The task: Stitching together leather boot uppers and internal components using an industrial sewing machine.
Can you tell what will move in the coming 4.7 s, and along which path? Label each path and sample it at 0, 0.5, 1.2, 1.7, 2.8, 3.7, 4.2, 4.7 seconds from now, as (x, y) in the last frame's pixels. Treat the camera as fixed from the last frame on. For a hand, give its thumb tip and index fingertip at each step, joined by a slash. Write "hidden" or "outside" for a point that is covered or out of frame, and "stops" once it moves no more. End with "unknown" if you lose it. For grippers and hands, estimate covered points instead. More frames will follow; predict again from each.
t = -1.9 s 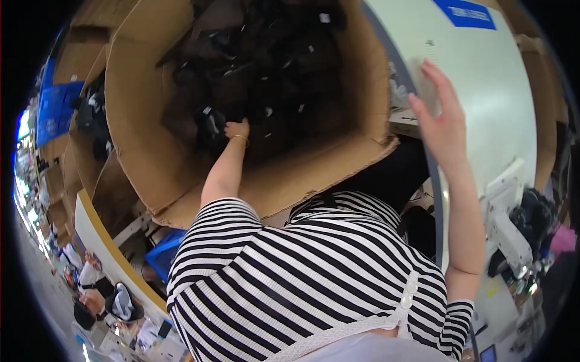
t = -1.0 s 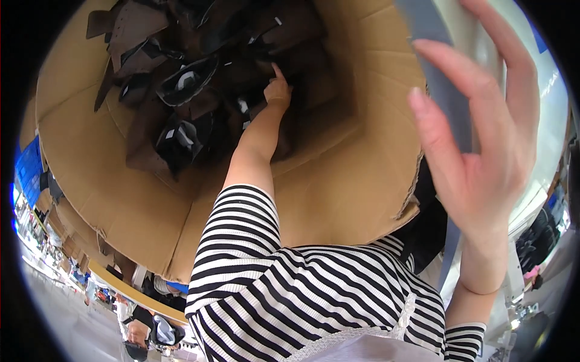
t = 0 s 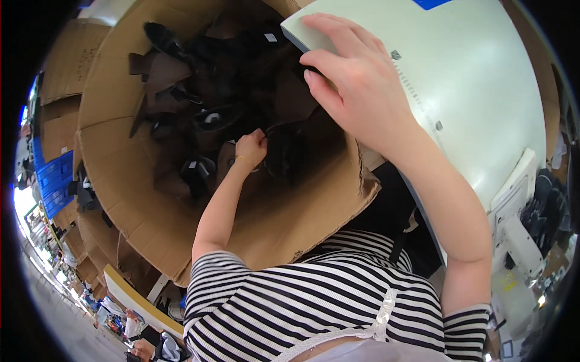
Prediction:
brown leather boot upper with gray lining: (286, 149) (256, 161) (479, 276) hidden (496, 286) (487, 261) (508, 278) (519, 270)
brown leather boot upper with gray lining: (228, 163) (212, 227) (545, 141) (529, 49) hidden hidden hidden hidden
left hand: (266, 140)/(262, 137) (205, 163)/(204, 158) unknown
right hand: (319, 72)/(314, 57) (310, 116)/(306, 54) (508, 289)/(519, 271) unknown

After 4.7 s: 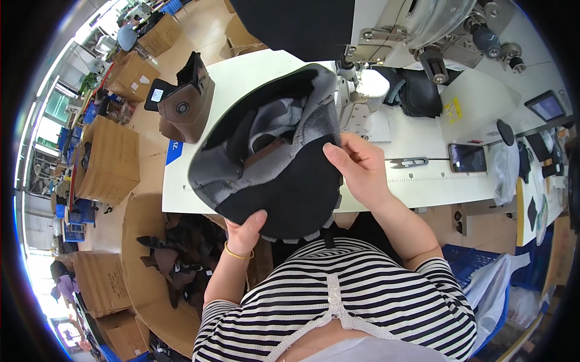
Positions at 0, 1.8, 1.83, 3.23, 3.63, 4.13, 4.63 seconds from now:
brown leather boot upper with gray lining: (270, 152) (286, 122) (286, 121) (293, 110) (295, 113) (295, 108) (294, 99)
left hand: (264, 214)/(260, 191) (275, 159)/(278, 131) (275, 157)/(278, 129) (275, 139)/(280, 113) (282, 145)/(286, 119) (283, 138)/(285, 108) (287, 119)/(289, 101)
right hand: (328, 149)/(335, 159) (350, 134)/(339, 121) (351, 134)/(340, 124) (355, 114)/(342, 111) (356, 126)/(345, 107) (358, 125)/(342, 114) (358, 113)/(340, 115)

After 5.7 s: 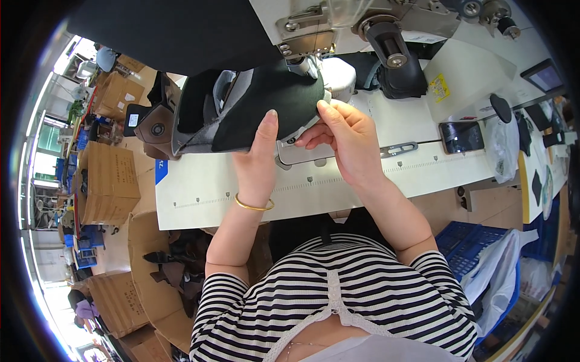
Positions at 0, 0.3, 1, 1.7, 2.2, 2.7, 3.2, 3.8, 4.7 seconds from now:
brown leather boot upper with gray lining: (245, 107) (246, 110) (243, 127) (245, 126) (248, 132) (244, 131) (247, 125) (247, 120) (239, 123)
left hand: (272, 117)/(269, 106) (278, 111)/(283, 104) (311, 113)/(319, 108) (186, 78)/(192, 73) (173, 100)/(174, 96) (168, 116)/(169, 110) (168, 122)/(168, 117) (171, 111)/(171, 110) (171, 89)/(173, 84)
right hand: (324, 104)/(307, 114) (328, 99)/(309, 108) (328, 99)/(309, 104) (296, 126)/(282, 129) (310, 121)/(293, 121) (314, 130)/(302, 120) (319, 115)/(305, 113) (320, 126)/(315, 107) (341, 141)/(331, 130)

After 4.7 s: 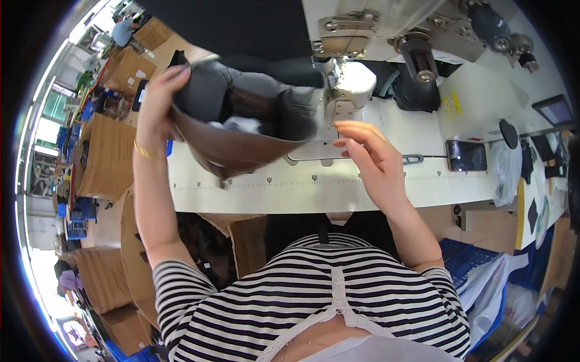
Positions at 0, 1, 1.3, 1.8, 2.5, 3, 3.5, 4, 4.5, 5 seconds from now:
brown leather boot upper with gray lining: (154, 81) (217, 137) (249, 167) (230, 154) (262, 120) (269, 115) (270, 115) (274, 106) (267, 100) (267, 93)
left hand: (185, 70)/(188, 66) (145, 80)/(166, 76) (177, 112)/(191, 109) (245, 193)/(249, 173) (253, 155)/(264, 133) (248, 152)/(259, 127) (255, 154)/(262, 124) (259, 142)/(265, 113) (270, 125)/(275, 113) (281, 111)/(282, 94)
right hand: (352, 144)/(343, 131) (291, 154)/(302, 115) (301, 132)/(302, 130) (310, 125)/(305, 132) (336, 146)/(328, 152) (336, 143)/(328, 149) (333, 139)/(326, 147) (334, 123)/(324, 132) (340, 112)/(323, 123) (342, 103)/(324, 119)

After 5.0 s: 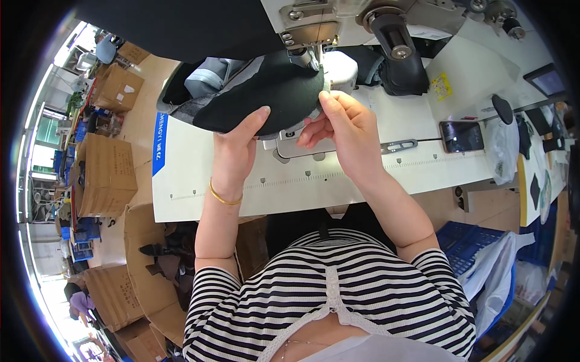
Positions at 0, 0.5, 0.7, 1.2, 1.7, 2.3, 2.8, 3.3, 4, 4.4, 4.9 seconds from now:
brown leather boot upper with gray lining: (245, 92) (238, 99) (237, 101) (238, 120) (250, 126) (245, 128) (245, 128) (244, 122) (251, 118) (248, 118) (216, 96)
left hand: (266, 109)/(265, 92) (283, 111)/(280, 95) (285, 101)/(287, 93) (315, 97)/(317, 93) (156, 141)/(150, 119) (176, 92)/(183, 85) (174, 106)/(179, 97) (171, 115)/(176, 105) (170, 115)/(179, 104) (169, 113)/(180, 100) (172, 54)/(174, 57)
right hand: (326, 94)/(311, 112) (330, 90)/(313, 107) (328, 91)/(313, 106) (333, 90)/(317, 96) (312, 123)/(295, 120) (302, 126)/(289, 111) (310, 120)/(296, 103) (316, 114)/(300, 105) (324, 116)/(311, 98) (326, 120)/(314, 101) (344, 147)/(325, 138)

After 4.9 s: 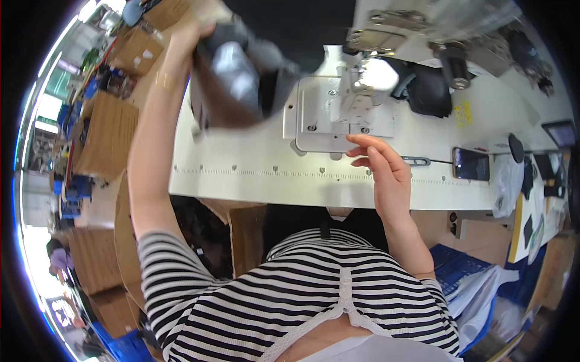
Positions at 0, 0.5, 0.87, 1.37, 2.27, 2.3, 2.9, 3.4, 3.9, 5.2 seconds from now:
brown leather boot upper with gray lining: hidden hidden hidden (246, 237) (233, 237) (227, 237) (157, 195) (271, 124) (296, 142) (268, 141)
brown leather boot upper with gray lining: hidden hidden hidden hidden (192, 239) (186, 240) (89, 259) (148, 157) (175, 88) (179, 80)
left hand: (213, 19)/(213, 22) (161, 112)/(149, 108) (210, 264)/(208, 273) (247, 242)/(242, 249) (219, 240)/(216, 240) (211, 242)/(208, 242) (147, 237)/(128, 223) (222, 178)/(219, 176) (217, 82)/(199, 68) (282, 196)/(286, 180)
right hand: (373, 151)/(356, 138) (300, 177)/(290, 178) (203, 203)/(197, 199) (186, 193)/(174, 189) (181, 194)/(170, 190) (180, 195)/(170, 191) (181, 162)/(171, 187) (305, 142)/(301, 134) (341, 185)/(335, 170) (307, 201)/(294, 173)

